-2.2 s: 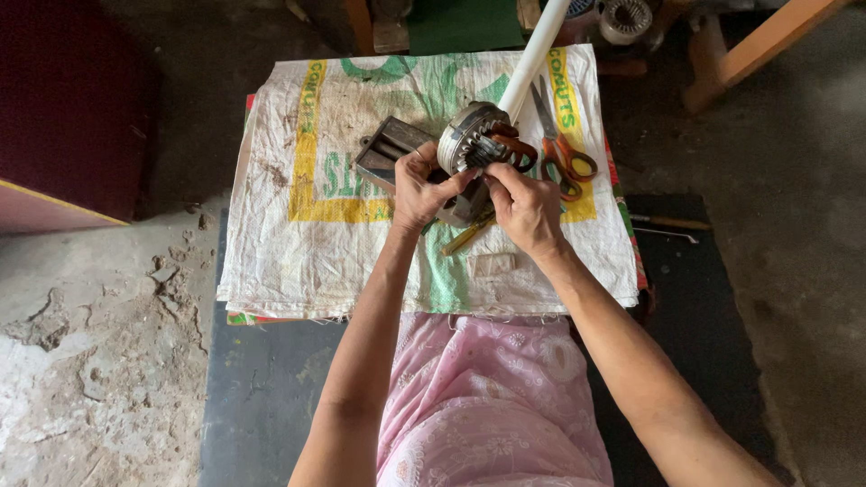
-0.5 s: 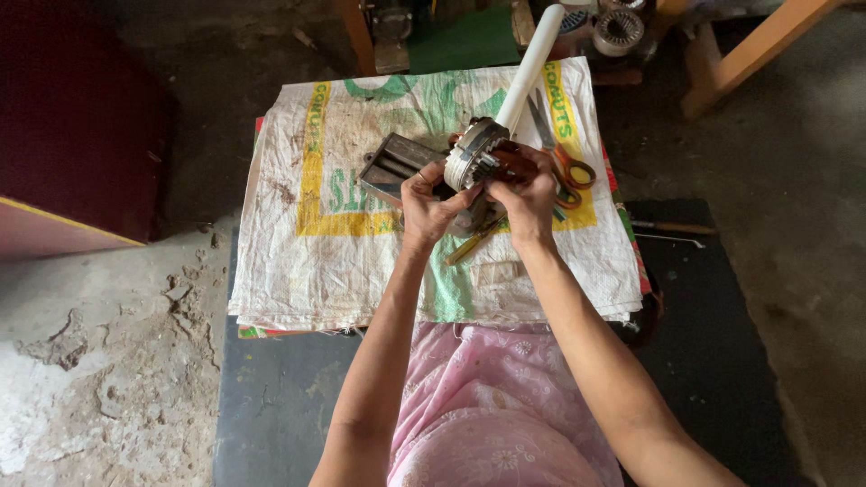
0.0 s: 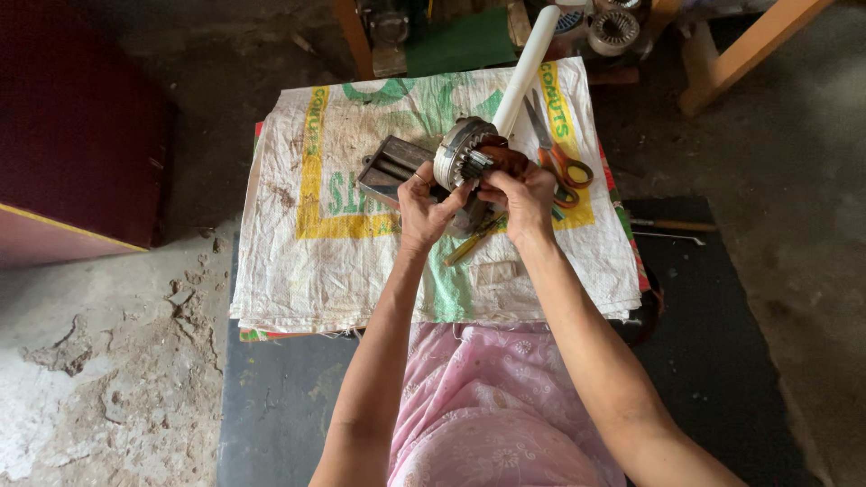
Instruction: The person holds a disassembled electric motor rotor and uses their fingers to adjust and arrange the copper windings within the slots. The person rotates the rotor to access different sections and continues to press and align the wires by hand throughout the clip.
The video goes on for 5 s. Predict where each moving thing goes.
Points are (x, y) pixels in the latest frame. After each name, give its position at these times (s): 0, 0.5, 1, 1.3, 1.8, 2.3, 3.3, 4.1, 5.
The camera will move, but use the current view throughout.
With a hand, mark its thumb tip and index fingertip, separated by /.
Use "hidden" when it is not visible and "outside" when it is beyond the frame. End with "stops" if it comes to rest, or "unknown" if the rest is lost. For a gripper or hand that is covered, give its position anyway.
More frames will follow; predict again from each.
left hand: (469, 186)/(459, 171) (470, 186)/(461, 168) (471, 188)/(460, 175) (470, 186)/(460, 171) (472, 186)/(463, 167) (474, 187)/(462, 174) (472, 196)/(464, 174) (478, 193)/(467, 169) (465, 170)/(453, 147)
right hand: (491, 171)/(494, 158) (490, 175)/(490, 154) (494, 170)/(492, 153) (493, 167)/(493, 153) (496, 166)/(494, 151) (496, 168)/(494, 157) (493, 179)/(497, 160) (485, 174)/(546, 94) (493, 199)/(461, 116)

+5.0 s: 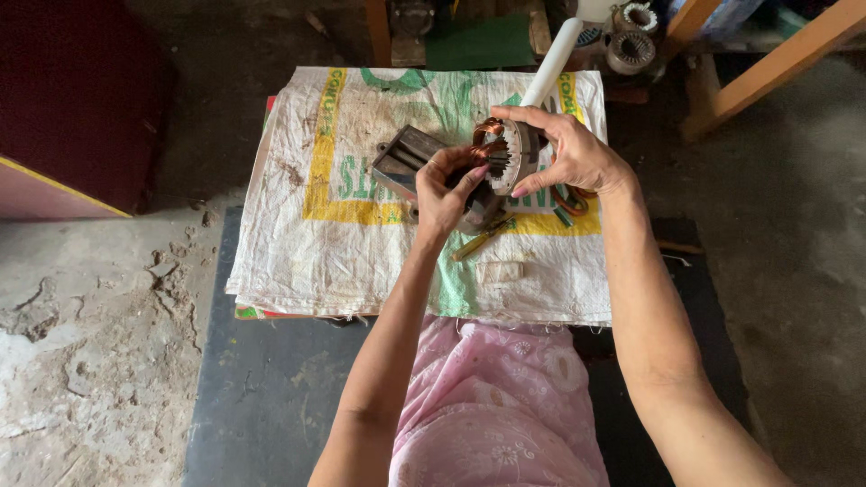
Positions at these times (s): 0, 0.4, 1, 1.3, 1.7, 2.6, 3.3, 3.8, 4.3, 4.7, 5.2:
metal motor core with copper windings: (510, 156) (511, 155) (511, 154) (511, 152) (510, 153) (506, 157) (503, 170) (514, 185) (517, 181) (506, 183) (504, 187)
left hand: (484, 171)/(474, 147) (480, 186)/(466, 167) (482, 180)/(479, 168) (483, 179)/(482, 167) (479, 177)/(479, 166) (481, 170)/(481, 155) (480, 173)/(485, 166) (485, 178)/(497, 162) (491, 164)/(504, 142) (491, 166)/(497, 151) (491, 174)/(496, 174)
right hand: (517, 201)/(495, 114) (518, 198)/(496, 114) (517, 199)/(495, 113) (516, 199)/(494, 113) (516, 198)/(494, 115) (503, 209)/(502, 104) (540, 177)/(543, 157) (543, 161)/(531, 157) (528, 168)/(533, 143) (518, 177)/(525, 154) (526, 181)/(522, 165)

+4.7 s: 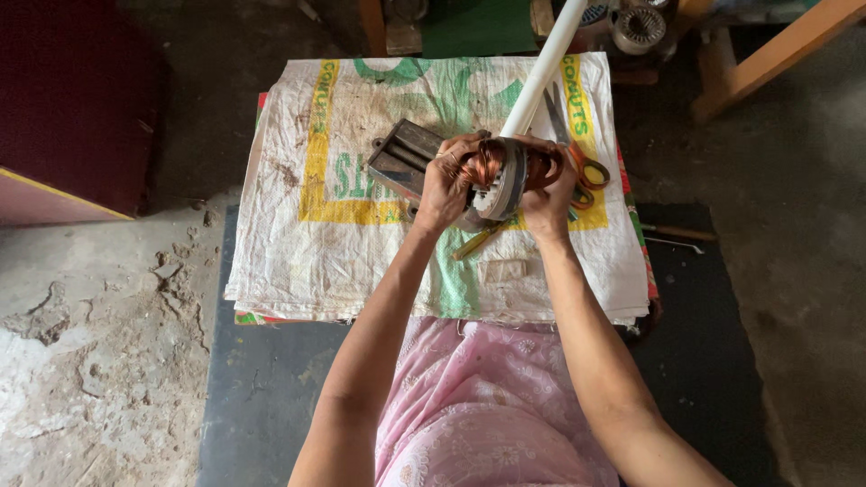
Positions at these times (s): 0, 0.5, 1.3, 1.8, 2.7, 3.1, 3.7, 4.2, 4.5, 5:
metal motor core with copper windings: (499, 176) (497, 180) (491, 170) (485, 155) (490, 161) (488, 151) (483, 158) (480, 160) (482, 158) (489, 153)
left hand: (483, 159)/(489, 142) (484, 167)/(489, 166) (474, 159)/(480, 159) (468, 149)/(473, 149) (505, 180)/(465, 126) (481, 151)/(476, 113) (501, 140)/(492, 122) (503, 131)/(496, 119) (501, 132)/(501, 111) (501, 124)/(500, 109)
right hand: (511, 170)/(518, 145) (521, 173)/(515, 157) (512, 157)/(510, 166) (495, 201)/(514, 183) (513, 133)/(512, 143) (563, 125)/(550, 133) (502, 184)/(507, 168) (507, 177)/(506, 167) (509, 173)/(508, 162) (491, 201)/(504, 174)

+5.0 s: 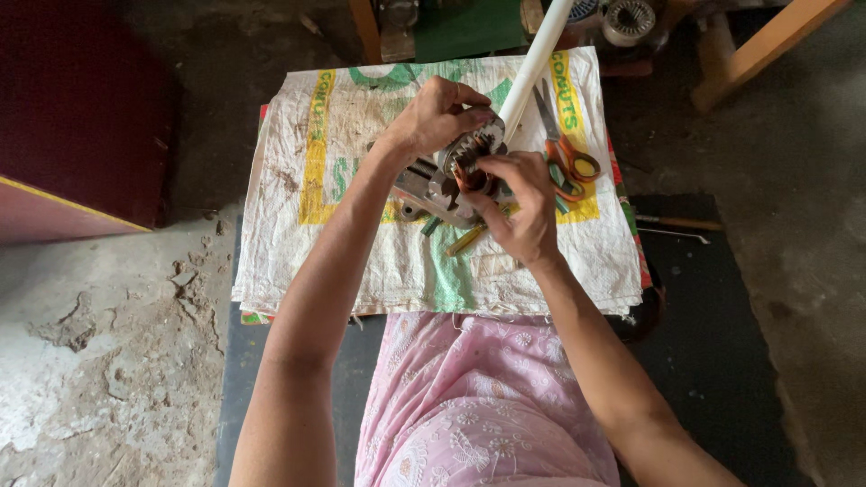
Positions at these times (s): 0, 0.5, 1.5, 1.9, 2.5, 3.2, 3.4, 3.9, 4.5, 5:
left hand: (484, 120)/(484, 106) (482, 117)/(483, 96) (441, 100)/(480, 91) (438, 108)/(454, 75) (455, 103)/(474, 98) (452, 102)/(479, 100) (452, 103)/(477, 98) (488, 184)/(481, 95) (474, 175)/(458, 80) (471, 175)/(461, 86)
right hand: (473, 192)/(485, 165) (464, 194)/(474, 159) (474, 187)/(488, 174) (475, 183)/(484, 162) (481, 184)/(479, 164) (516, 185)/(527, 160) (510, 181)/(508, 166) (497, 175)/(499, 166) (499, 172)/(504, 160) (498, 182)/(509, 159)

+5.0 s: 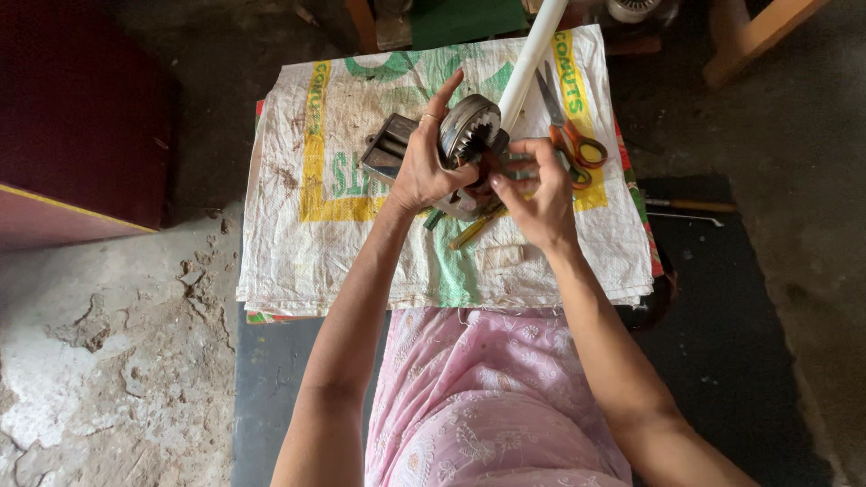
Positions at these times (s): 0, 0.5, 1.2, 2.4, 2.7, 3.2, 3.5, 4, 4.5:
left hand: (469, 168)/(454, 73) (472, 166)/(457, 67) (467, 174)/(466, 81) (467, 166)/(465, 72) (462, 171)/(469, 78) (464, 176)/(470, 75) (465, 171)/(437, 58) (471, 160)/(410, 51) (470, 174)/(433, 71)
right hand: (497, 174)/(508, 149) (460, 205)/(469, 182) (478, 197)/(472, 181) (473, 188)/(474, 177) (481, 189)/(476, 181) (486, 190)/(475, 182) (491, 185)/(480, 179) (509, 154)/(509, 133) (492, 160)/(492, 150)

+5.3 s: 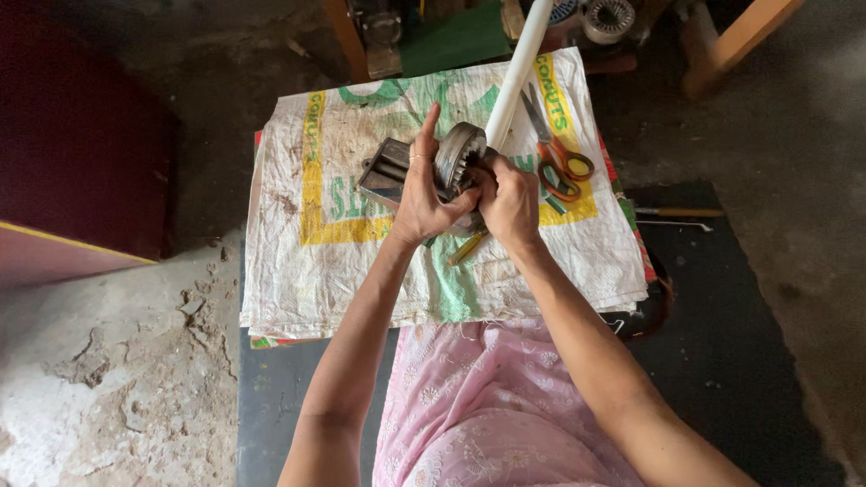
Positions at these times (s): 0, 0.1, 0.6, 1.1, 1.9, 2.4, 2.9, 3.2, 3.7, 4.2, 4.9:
left hand: (476, 195)/(430, 103) (483, 198)/(429, 104) (434, 150)/(437, 129) (440, 153)/(442, 138) (428, 146)/(438, 137) (433, 146)/(440, 137) (436, 141)/(446, 137) (436, 143)/(444, 138) (439, 147)/(444, 138) (429, 140)/(434, 135) (451, 135)/(446, 133)
right hand: (481, 168)/(479, 165) (480, 168)/(481, 162) (477, 164)/(477, 158) (476, 166)/(479, 163) (471, 167)/(479, 152) (474, 163)/(488, 143) (482, 163)/(493, 134) (490, 132)/(465, 108) (442, 198)/(451, 136) (443, 194)/(449, 134) (440, 198)/(446, 140)

